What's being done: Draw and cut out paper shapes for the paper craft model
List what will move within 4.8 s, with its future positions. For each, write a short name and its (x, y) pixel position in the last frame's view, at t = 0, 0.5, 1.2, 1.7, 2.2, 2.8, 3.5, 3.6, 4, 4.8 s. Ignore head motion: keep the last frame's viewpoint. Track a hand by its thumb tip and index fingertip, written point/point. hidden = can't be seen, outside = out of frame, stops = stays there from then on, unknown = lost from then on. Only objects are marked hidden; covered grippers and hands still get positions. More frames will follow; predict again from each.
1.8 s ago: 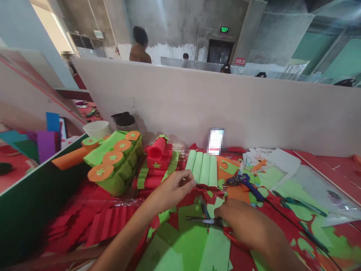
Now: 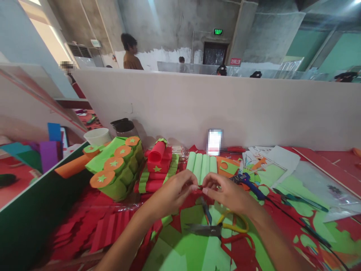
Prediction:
row of light green paper tubes with red caps: (202, 166) (202, 166) (202, 166) (202, 166) (202, 166) (201, 163) (210, 149) (210, 150) (206, 153) (203, 171)
left hand: (196, 185)/(196, 190) (181, 178)/(182, 182) (185, 181)/(185, 185) (188, 182)/(189, 186) unknown
right hand: (204, 190)/(203, 188) (209, 179)/(200, 172) (208, 185)/(196, 172) (208, 183)/(202, 175) (218, 171)/(213, 173) (211, 168)/(206, 159) (220, 157)/(216, 139) (219, 158)/(215, 140) (217, 155)/(214, 142) (214, 167)/(209, 161)

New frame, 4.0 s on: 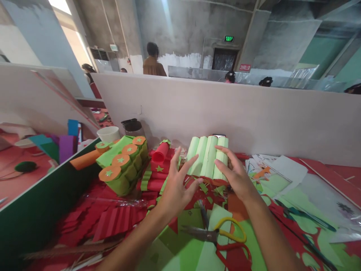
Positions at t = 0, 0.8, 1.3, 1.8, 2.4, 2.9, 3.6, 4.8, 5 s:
row of light green paper tubes with red caps: (207, 157) (203, 175) (203, 181) (202, 180) stops
blue hot glue gun: (246, 187) (246, 187) (246, 187) (245, 185) (252, 173) (262, 171) (258, 180) (248, 175) (245, 176)
left hand: (199, 178)/(199, 159) (192, 195)/(210, 192) (191, 195)/(209, 192) (189, 195)/(206, 193) (190, 191)/(205, 188) stops
right hand: (217, 160)/(215, 147) (214, 172)/(210, 165) (237, 179)/(234, 176) (248, 192)/(254, 195) (259, 180)/(253, 171) (260, 185)/(257, 176) (258, 191)/(260, 194) (253, 193)/(246, 191) (243, 187)/(240, 189)

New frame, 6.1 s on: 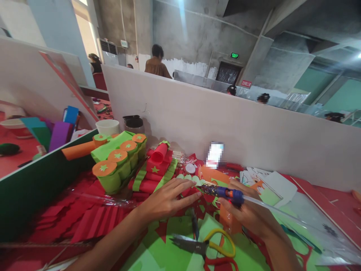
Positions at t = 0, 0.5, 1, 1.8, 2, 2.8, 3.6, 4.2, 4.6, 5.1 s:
row of light green paper tubes with red caps: (192, 183) (194, 183) (195, 184) (197, 186) (198, 186) (200, 184) (201, 182) (202, 187) (201, 189) (202, 193)
blue hot glue gun: (226, 193) (231, 192) (233, 194) (244, 192) (247, 191) (265, 182) (251, 197) (265, 201) stops
left hand: (185, 200)/(201, 196) (184, 199)/(201, 195) (185, 199)/(202, 195) (185, 197)/(199, 191) (184, 196)/(200, 192) (183, 193)/(202, 188) (185, 192)/(201, 186) (184, 192)/(206, 186) (188, 194)/(202, 177) (187, 196)/(207, 185)
right hand: (220, 198)/(227, 203) (227, 197)/(226, 198) (229, 199)/(229, 203) (240, 199)/(238, 205) (242, 197)/(243, 206) (261, 196)/(265, 199) (250, 205)/(252, 201) (207, 199)/(203, 177) (205, 205)/(205, 180) (210, 195)/(209, 199)

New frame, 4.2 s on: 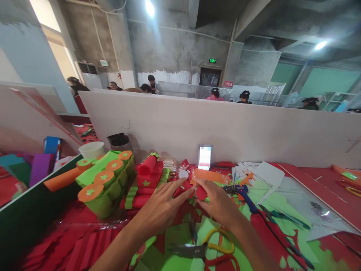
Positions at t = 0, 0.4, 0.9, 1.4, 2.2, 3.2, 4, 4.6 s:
row of light green paper tubes with red caps: (192, 190) (190, 193) (192, 197) (191, 193) (191, 186) (213, 185) (210, 184) (204, 192)
left hand: (175, 200)/(195, 189) (179, 200)/(189, 181) (178, 203)/(194, 188) (181, 201)/(189, 181) (177, 192)/(172, 170) (173, 230)/(178, 229) unknown
right hand: (199, 201)/(192, 181) (195, 207)/(193, 184) (199, 196)/(198, 200) (236, 168)/(234, 175) (205, 190)/(203, 173) (225, 186)/(223, 167) (221, 184)/(220, 167) (216, 191)/(214, 173)

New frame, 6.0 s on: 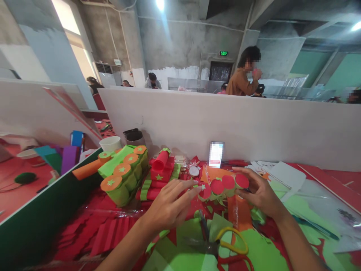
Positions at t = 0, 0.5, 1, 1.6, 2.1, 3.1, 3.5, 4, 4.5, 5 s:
row of light green paper tubes with red caps: (223, 187) (218, 189) (209, 183) (210, 186) stops
yellow-handled scissors: (215, 248) (215, 248) (215, 248) (215, 248) (199, 251) (257, 244) (270, 252) stops
dark pen: (205, 228) (205, 228) (205, 228) (205, 228) (205, 228) (205, 228) (205, 224) (204, 220) (209, 207) (232, 223)
pale green paper strip with drawn stars: (214, 259) (214, 259) (214, 259) (214, 259) (214, 259) (214, 259) (214, 259) outside (224, 257) outside
left hand: (186, 199)/(202, 191) (186, 191)/(195, 188) (176, 211)/(182, 217) (172, 230)/(174, 236) (171, 229)/(188, 213) (176, 218)/(182, 220) (189, 224)/(188, 227) (175, 253)/(183, 255) (173, 234)/(176, 238) (179, 228)/(184, 229)
right hand: (234, 189)/(232, 171) (232, 185)/(230, 168) (225, 179)/(226, 168) (216, 212)/(210, 203) (200, 259)/(198, 248) (245, 232)/(245, 230) (216, 230)/(216, 225) (206, 231)/(209, 228) (211, 201)/(213, 211) (227, 215)/(226, 219)

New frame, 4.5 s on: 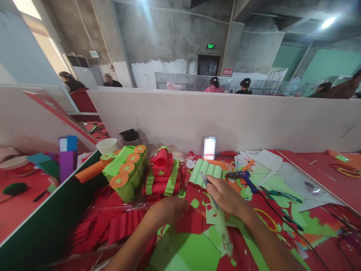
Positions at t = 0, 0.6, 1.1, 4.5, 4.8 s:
dark pen: (208, 187) (225, 195) hidden (195, 199) (193, 196)
pale green paper strip with drawn stars: (221, 222) (250, 249) (252, 244) stops
left hand: (179, 217)/(181, 219) (184, 210)/(188, 211) (196, 258)/(197, 230) unknown
right hand: (208, 185)/(210, 193) (222, 194)/(220, 198) (231, 219)/(221, 202) (193, 216)/(194, 216) (191, 213)/(191, 213)

